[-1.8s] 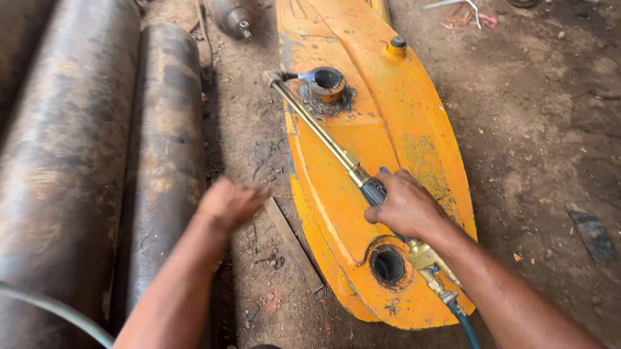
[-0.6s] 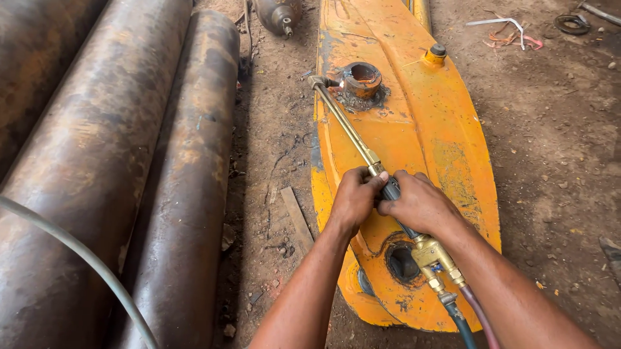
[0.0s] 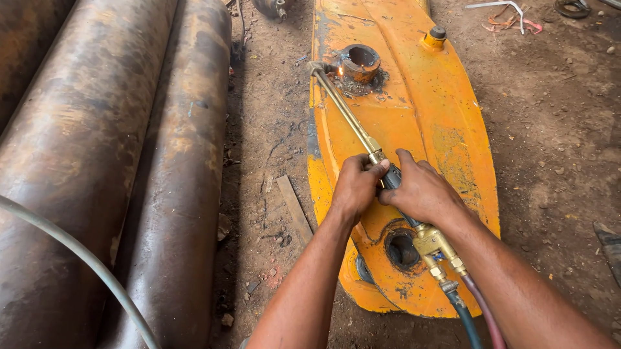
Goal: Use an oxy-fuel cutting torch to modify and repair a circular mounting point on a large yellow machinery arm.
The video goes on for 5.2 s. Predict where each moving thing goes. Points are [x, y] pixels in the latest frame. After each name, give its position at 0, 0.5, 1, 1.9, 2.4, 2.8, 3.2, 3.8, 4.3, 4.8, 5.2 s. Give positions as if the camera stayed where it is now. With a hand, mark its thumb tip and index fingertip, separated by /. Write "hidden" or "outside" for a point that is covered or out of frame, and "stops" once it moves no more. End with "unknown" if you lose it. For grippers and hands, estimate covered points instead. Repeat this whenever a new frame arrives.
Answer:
right hand: [385, 201]/[406, 149] [387, 202]/[411, 171] [386, 202]/[411, 173] [386, 202]/[410, 175] [386, 202]/[410, 175] [386, 201]/[408, 172] [385, 201]/[409, 172] [386, 201]/[407, 174] [385, 201]/[404, 176] [384, 202]/[405, 174] [382, 203]/[407, 167]

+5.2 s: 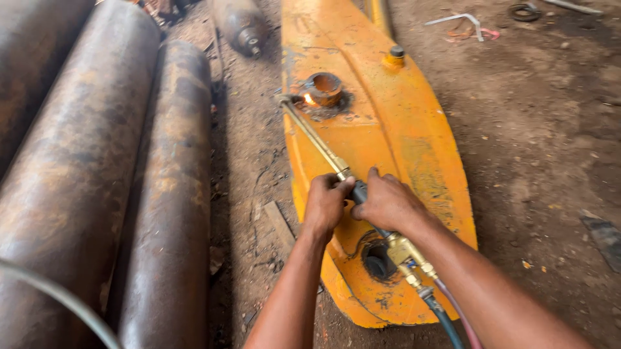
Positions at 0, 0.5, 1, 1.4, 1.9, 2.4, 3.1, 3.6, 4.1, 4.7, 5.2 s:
right hand: [357, 214]/[377, 176] [354, 216]/[377, 169] [354, 215]/[376, 181] [354, 216]/[377, 174] [355, 216]/[374, 183] [355, 217]/[373, 185] [356, 218]/[377, 184] [358, 218]/[373, 188] [357, 218]/[372, 191] stops

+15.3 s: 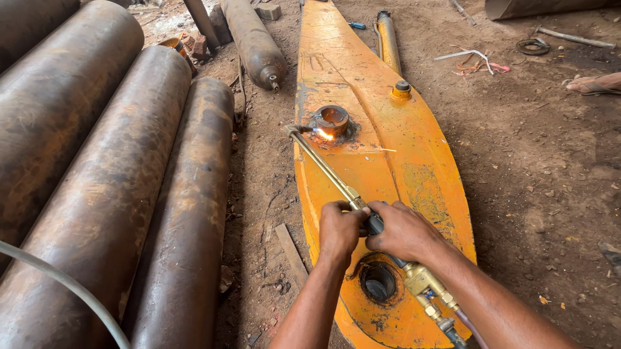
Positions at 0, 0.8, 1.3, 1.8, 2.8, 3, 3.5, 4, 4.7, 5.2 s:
brass oxy-fuel cutting torch: [358, 204] [341, 198] [355, 199] [394, 198] [423, 190] [425, 188] stops
left hand: [365, 208]/[360, 212] [345, 195]/[349, 206] [367, 193]/[369, 206] [402, 190]/[405, 195] [432, 195]/[429, 193] [434, 194]/[429, 192] [437, 193]/[429, 189] [437, 194]/[431, 190] stops
right hand: [372, 245]/[372, 217] [363, 245]/[370, 213] [395, 248]/[390, 211] [441, 214]/[423, 188] [455, 210]/[441, 173] [454, 211]/[442, 173] [453, 209]/[443, 172] [454, 208]/[442, 174] [455, 209]/[443, 178] [456, 208]/[445, 182]

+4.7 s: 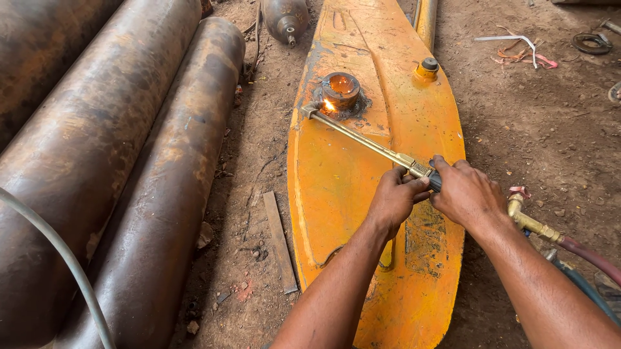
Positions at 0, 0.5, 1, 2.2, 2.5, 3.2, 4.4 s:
right hand: [440, 197]/[437, 162] [441, 196]/[439, 167] [440, 194]/[439, 167] [442, 193]/[441, 177] [442, 194]/[441, 177] [440, 193]/[441, 178] [440, 192]/[437, 172]

